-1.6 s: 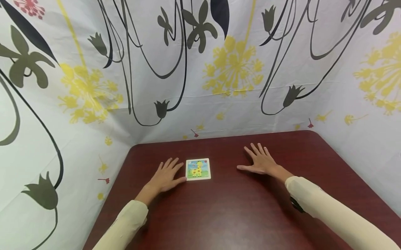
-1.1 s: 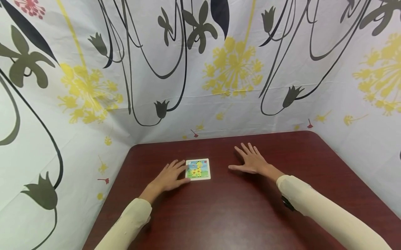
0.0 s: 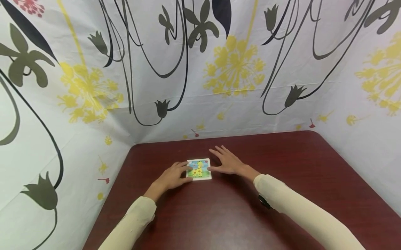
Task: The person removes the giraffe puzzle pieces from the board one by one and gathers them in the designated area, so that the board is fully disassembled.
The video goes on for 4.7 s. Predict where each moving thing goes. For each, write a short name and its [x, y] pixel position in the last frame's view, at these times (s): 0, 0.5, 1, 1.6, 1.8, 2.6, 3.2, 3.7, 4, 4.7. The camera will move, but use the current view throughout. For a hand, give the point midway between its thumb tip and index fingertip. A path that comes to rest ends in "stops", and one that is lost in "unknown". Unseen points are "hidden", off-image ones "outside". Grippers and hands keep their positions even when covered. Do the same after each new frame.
blue sky corner puzzle piece: [192, 164] [192, 164] [192, 164] [192, 163] [192, 164] [191, 163] [201, 158] [215, 155] stops
right hand: [213, 159] [204, 161] [198, 162] [198, 164] [198, 164] [195, 161] [206, 155] [220, 153] stops

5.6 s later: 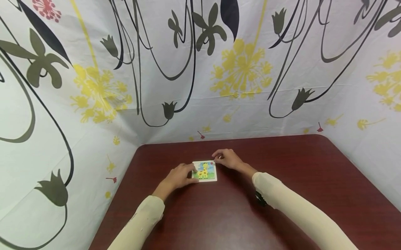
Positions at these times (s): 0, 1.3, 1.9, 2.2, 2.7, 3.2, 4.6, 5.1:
giraffe head puzzle piece: [205, 165] [205, 165] [203, 165] [204, 163] [212, 156] [223, 156] [229, 158] hidden
right hand: [217, 159] [205, 166] [205, 163] [206, 160] [216, 155] [227, 153] [234, 155] [229, 155]

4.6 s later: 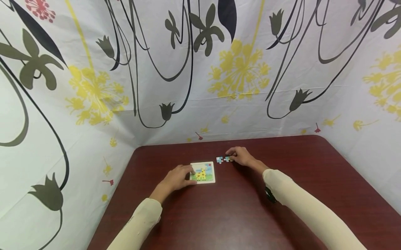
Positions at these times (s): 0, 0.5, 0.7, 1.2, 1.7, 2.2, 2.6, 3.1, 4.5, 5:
blue corner puzzle piece with red mark: [209, 166] [209, 166] [209, 166] [209, 166] [209, 166] [208, 166] [208, 166] [208, 165] [218, 160] [231, 156]
right hand: [232, 156] [227, 157] [225, 158] [217, 162] [211, 166] [210, 168] [210, 169] [209, 166] [221, 155] [234, 152]

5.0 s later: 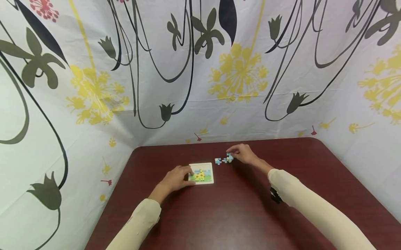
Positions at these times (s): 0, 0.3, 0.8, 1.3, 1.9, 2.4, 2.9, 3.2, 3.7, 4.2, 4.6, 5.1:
right hand: [233, 153] [238, 154] [239, 155] [236, 156] [224, 161] [212, 165] [204, 168] [200, 170] stops

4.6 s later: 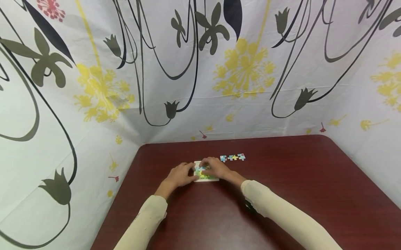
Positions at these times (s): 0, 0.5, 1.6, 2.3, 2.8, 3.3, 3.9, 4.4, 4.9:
blue and green puzzle piece with giraffe tail: [199, 170] [199, 170] [222, 161] [225, 165] stops
right hand: [204, 170] [204, 169] [228, 159] [231, 163] [227, 163] [216, 166] [209, 169] [209, 169] [207, 166]

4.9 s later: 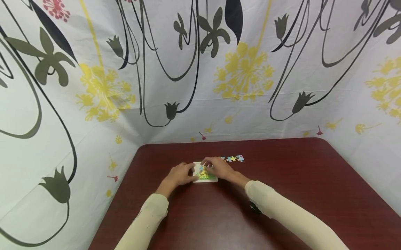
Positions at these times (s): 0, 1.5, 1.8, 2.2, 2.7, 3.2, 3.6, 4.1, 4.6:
yellow giraffe body puzzle piece: [204, 170] [226, 166] [231, 166] [234, 167] [233, 168] [233, 168] hidden hidden hidden
right hand: [206, 167] [229, 160] [235, 160] [239, 161] [238, 162] [235, 161] [225, 163] [215, 168] [213, 171]

